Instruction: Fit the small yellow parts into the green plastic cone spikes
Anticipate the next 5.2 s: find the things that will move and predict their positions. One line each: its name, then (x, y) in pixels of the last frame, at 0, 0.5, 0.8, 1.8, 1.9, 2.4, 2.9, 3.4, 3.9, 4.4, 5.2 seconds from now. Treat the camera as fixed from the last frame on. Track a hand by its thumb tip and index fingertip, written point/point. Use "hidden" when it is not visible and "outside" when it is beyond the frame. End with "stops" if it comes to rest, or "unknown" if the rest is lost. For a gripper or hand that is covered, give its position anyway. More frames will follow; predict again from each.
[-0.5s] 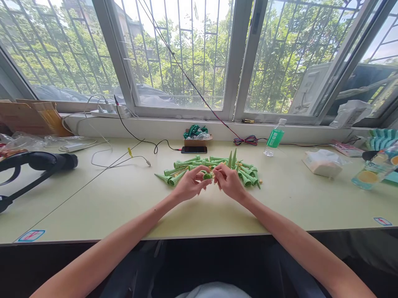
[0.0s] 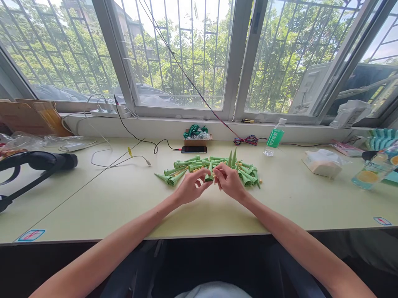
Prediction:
left hand: (212, 182)/(212, 177) (210, 171)/(209, 173) (211, 176)/(209, 180) (212, 180)/(211, 181) (211, 180)/(214, 179) (210, 175)/(209, 173) (210, 175)/(208, 174) (210, 181)/(209, 178) (211, 181)/(207, 180) (210, 173)/(205, 175) (209, 177)/(206, 178)
right hand: (214, 170)/(215, 176) (216, 168)/(216, 174) (214, 171)/(214, 176) (213, 172)/(213, 174) (213, 171)/(213, 173) (212, 171)/(213, 175) (210, 174)/(212, 177) (212, 172)/(218, 182) (212, 173)/(220, 184) (209, 177)/(209, 178) (210, 178)/(213, 186)

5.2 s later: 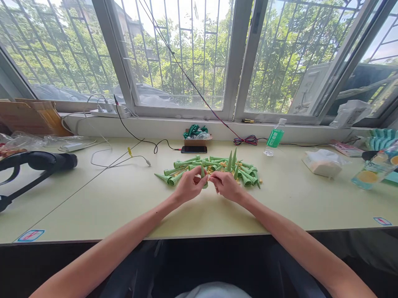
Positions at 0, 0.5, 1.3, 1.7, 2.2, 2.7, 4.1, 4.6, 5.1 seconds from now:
green plastic cone spike: (203, 176) (204, 176) (206, 172) (208, 174) (211, 181) (209, 177) (210, 175) (210, 174) (211, 169)
small yellow plastic part: (208, 176) (209, 176) (213, 173) (212, 172) (213, 174) (213, 173) (215, 174) stops
left hand: (209, 177)/(206, 178) (210, 177)/(207, 177) (207, 167)/(205, 172) (209, 170)/(207, 171) (211, 178)/(208, 171) (211, 176)/(208, 167) (211, 176)/(212, 180) (212, 179)/(215, 176) (208, 171)/(208, 176)
right hand: (210, 177)/(213, 186) (211, 175)/(214, 185) (214, 171)/(216, 178) (214, 172)/(216, 179) (215, 170)/(220, 179) (215, 169)/(220, 180) (216, 170)/(222, 180) (215, 169)/(222, 180) (218, 167)/(223, 177)

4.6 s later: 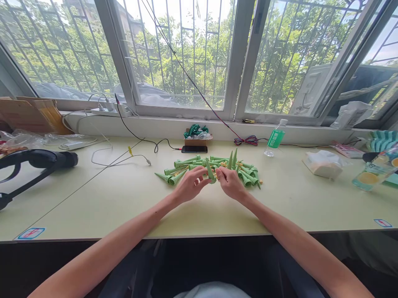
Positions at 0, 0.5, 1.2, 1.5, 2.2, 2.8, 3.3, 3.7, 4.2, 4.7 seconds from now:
green plastic cone spike: (210, 174) (211, 169) (210, 174) (210, 175) (212, 182) stops
left hand: (212, 179)/(215, 176) (209, 171)/(208, 176) (208, 170)/(208, 187) (208, 171)/(209, 187) (212, 179)/(205, 180) (211, 180)/(207, 177) stops

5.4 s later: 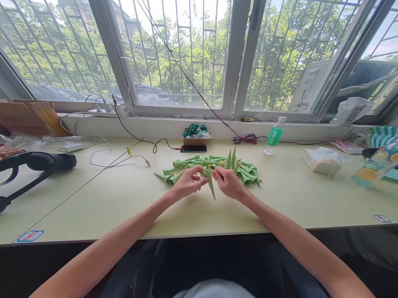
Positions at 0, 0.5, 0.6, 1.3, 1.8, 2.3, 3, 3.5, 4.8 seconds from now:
left hand: (212, 181)/(206, 175) (211, 181)/(206, 175) (212, 181)/(206, 175) (211, 180)/(206, 175) (210, 180)/(206, 174) (211, 179)/(207, 172) (211, 179)/(208, 173) (212, 180)/(210, 171) (211, 176)/(213, 167)

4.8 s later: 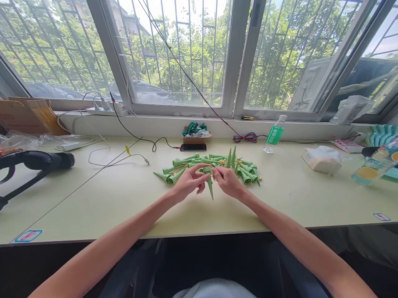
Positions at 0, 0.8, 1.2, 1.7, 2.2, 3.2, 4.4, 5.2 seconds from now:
green plastic cone spike: (210, 183) (208, 181) (208, 178) (208, 177) (207, 174) (207, 174) (208, 178) (208, 180)
left hand: (211, 175)/(212, 166) (210, 171)/(213, 165) (210, 172)/(214, 167) (210, 179)/(215, 167) (214, 178)/(217, 169) (214, 176)/(212, 180) (210, 171)/(208, 180) (210, 173)/(205, 182)

